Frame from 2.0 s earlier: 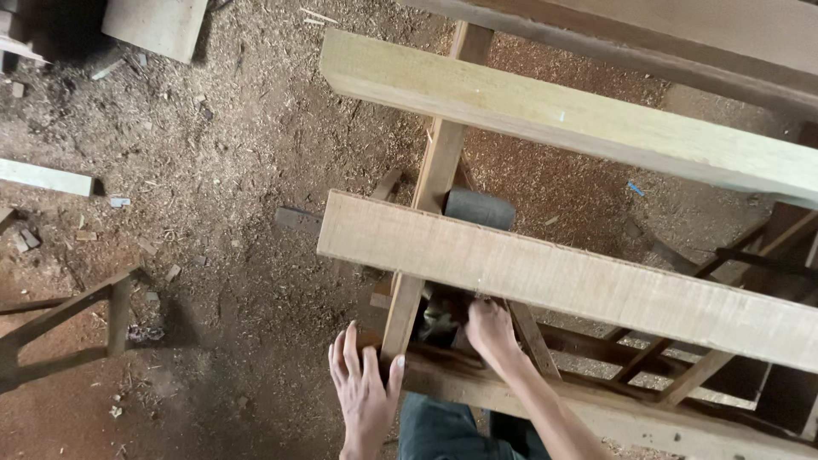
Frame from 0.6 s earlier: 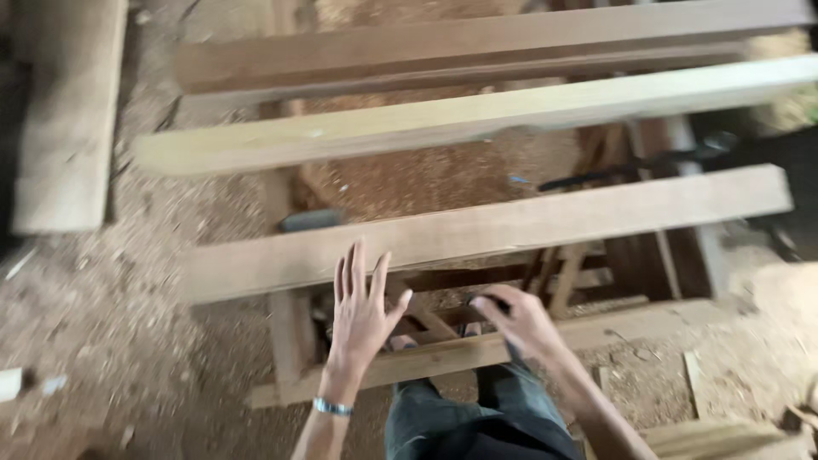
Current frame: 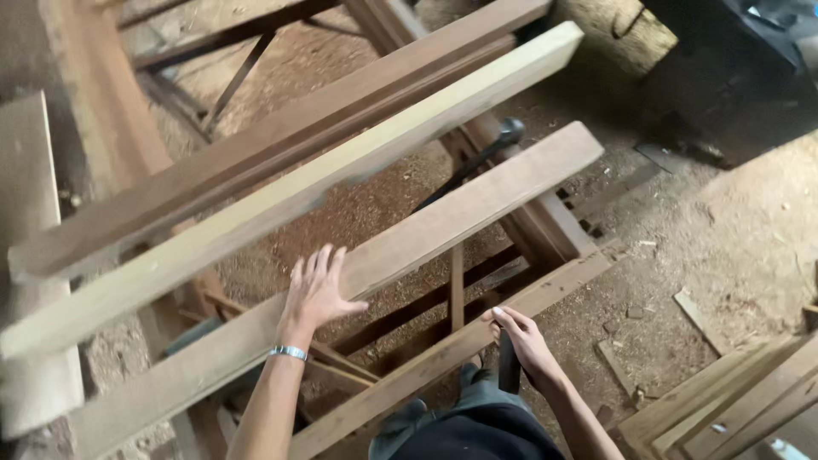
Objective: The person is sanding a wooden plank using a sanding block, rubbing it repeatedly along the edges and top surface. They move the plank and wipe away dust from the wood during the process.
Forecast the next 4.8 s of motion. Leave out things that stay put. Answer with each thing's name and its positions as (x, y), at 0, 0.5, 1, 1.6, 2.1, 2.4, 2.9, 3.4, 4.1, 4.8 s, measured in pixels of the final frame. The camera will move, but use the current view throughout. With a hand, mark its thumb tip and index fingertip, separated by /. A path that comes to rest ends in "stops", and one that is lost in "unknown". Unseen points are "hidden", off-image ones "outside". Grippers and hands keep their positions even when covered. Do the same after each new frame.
light pinkish-brown wooden plank: (358, 276) (423, 283) (429, 320) (419, 316) (387, 332) (390, 345) (378, 354) (360, 362) (349, 364) (352, 366)
dark folded sandpaper: (509, 358) (582, 331) (581, 241) (448, 319) (386, 345) (437, 343) (443, 357) (466, 336) (462, 348) (386, 392)
left hand: (367, 310)/(340, 246) (387, 344)/(360, 280) (383, 383)/(361, 316) (416, 361)/(376, 319) (380, 392)/(354, 348) (324, 408)/(293, 361) (310, 410)/(288, 393) (302, 415)/(265, 377) (295, 417)/(258, 381) (299, 421)/(266, 381)
right hand: (499, 312)/(486, 321) (580, 285)/(563, 288) (593, 204)/(587, 214) (439, 279)/(433, 284) (368, 356)/(364, 338) (418, 341)/(421, 347) (435, 338)/(437, 343) (454, 321)/(458, 318) (446, 343)/(458, 340) (367, 400)/(385, 378)

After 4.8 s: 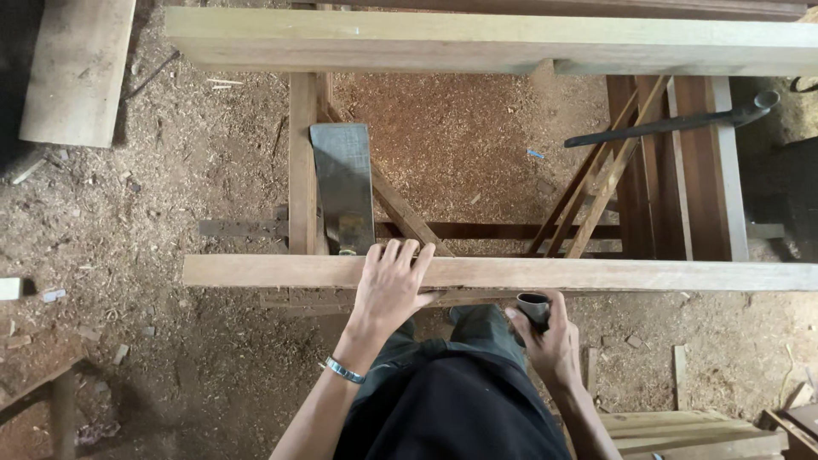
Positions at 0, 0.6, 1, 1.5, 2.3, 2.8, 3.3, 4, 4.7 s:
dark folded sandpaper: (532, 313) (540, 317) (531, 314) (518, 297) (531, 301) (542, 294) (485, 295) (518, 290) (533, 295)
left hand: (436, 297)/(426, 244) (432, 297)/(423, 246) (435, 294)/(424, 246) (462, 301)/(460, 246) (440, 301)/(452, 249) stops
right hand: (511, 311)/(530, 299) (531, 315)/(538, 300) (522, 314)/(524, 305) (511, 310)/(504, 298) (519, 309)/(506, 295) (540, 308)/(535, 297) (497, 311)/(477, 296) (510, 305)/(505, 297) (512, 308)/(508, 298)

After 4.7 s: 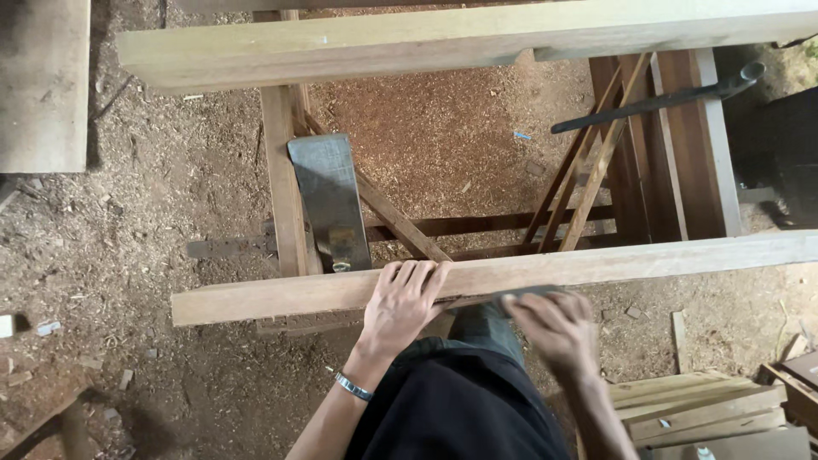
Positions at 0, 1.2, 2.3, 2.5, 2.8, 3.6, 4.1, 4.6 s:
light pinkish-brown wooden plank: (518, 272) (524, 276) (519, 271) (517, 269) (530, 272) (580, 281) (572, 272) (579, 270)
dark folded sandpaper: (530, 296) (514, 304) (504, 312) (589, 308) (584, 300) (702, 305) (686, 265) (739, 264)
left hand: (441, 307)/(445, 258) (441, 309)/(446, 259) (438, 299)/(441, 251) (440, 293)/(436, 249) (440, 294)/(436, 251) (524, 287)/(514, 253) (514, 239)/(496, 246) (513, 241)/(499, 255)
right hand: (510, 310)/(506, 300) (503, 322)/(493, 308) (488, 315)/(494, 301) (575, 299)/(583, 291) (573, 300)/(580, 293) (687, 314)/(701, 300) (661, 282)/(683, 253) (714, 283)/(730, 258)

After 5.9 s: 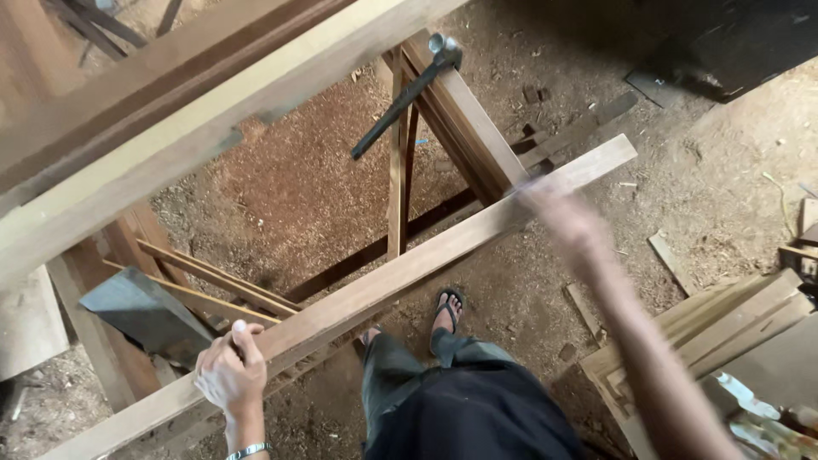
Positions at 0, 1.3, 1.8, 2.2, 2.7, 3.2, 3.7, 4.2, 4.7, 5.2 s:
dark folded sandpaper: (529, 194) (437, 230) (502, 198) (591, 165) (585, 169) (577, 166) (596, 163) (605, 168) (596, 170) (594, 183)
right hand: (531, 217)/(519, 198) (457, 247)/(450, 243) (522, 208)/(515, 213) (569, 190)/(560, 184) (565, 194)/(550, 171) (561, 189)/(551, 178) (568, 193)/(566, 180) (554, 211)/(558, 178) (580, 205)/(588, 177) (589, 187)/(598, 169)

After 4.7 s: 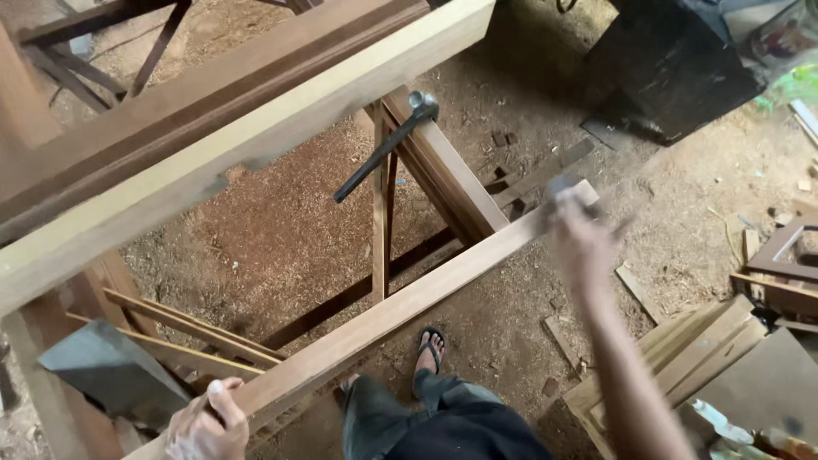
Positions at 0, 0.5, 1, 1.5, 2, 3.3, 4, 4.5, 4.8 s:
light pinkish-brown wooden plank: (355, 333) (350, 337) (340, 321) (322, 349) (296, 357) (269, 372) (326, 329) (311, 335) (317, 329)
dark folded sandpaper: (561, 194) (560, 206) (576, 159) (519, 216) (428, 261) (365, 295) (433, 246) (415, 246) (427, 240)
left hand: (213, 379)/(238, 385) (202, 376)/(227, 383) (198, 372)/(222, 377) (209, 366)/(226, 375) (214, 361)/(231, 386) (279, 386)/(233, 358) (344, 343)/(300, 324) (325, 328)/(288, 322) (322, 319)/(289, 321)
right hand: (549, 227)/(555, 200) (556, 209)/(562, 192) (559, 185)/(561, 163) (501, 243)/(517, 212) (420, 286)/(414, 266) (371, 324)/(354, 301) (427, 277)/(414, 250) (430, 261)/(409, 252) (420, 272)/(400, 239)

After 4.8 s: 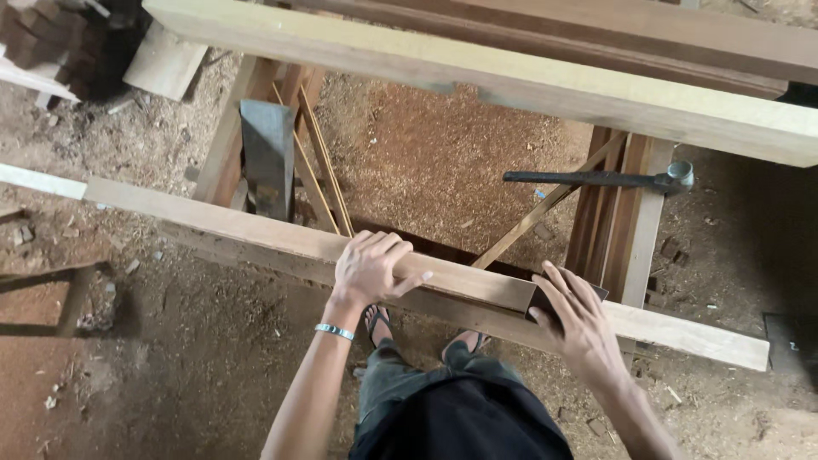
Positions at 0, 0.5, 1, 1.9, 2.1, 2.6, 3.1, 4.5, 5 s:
light pinkish-brown wooden plank: (415, 268) (412, 268) (388, 261) (372, 264) (399, 272) (402, 274) (402, 274) (451, 300) (398, 305)
dark folded sandpaper: (562, 299) (538, 297) (552, 295) (557, 308) (518, 296) (524, 304) (505, 297) (490, 281) (539, 326)
left hand: (434, 273)/(409, 248) (435, 272)/(409, 249) (424, 270)/(398, 253) (414, 275)/(396, 252) (421, 288)/(409, 249) (508, 364)/(505, 323) (475, 300)/(499, 280) (509, 311)/(516, 289) (509, 323)/(521, 309)
right hand: (530, 314)/(542, 275) (499, 320)/(523, 262) (510, 318)/(535, 263) (519, 304)/(547, 262) (495, 298)/(510, 258) (535, 274)/(538, 255) (505, 300)/(514, 279) (613, 289)/(609, 289) (598, 289)/(596, 299)

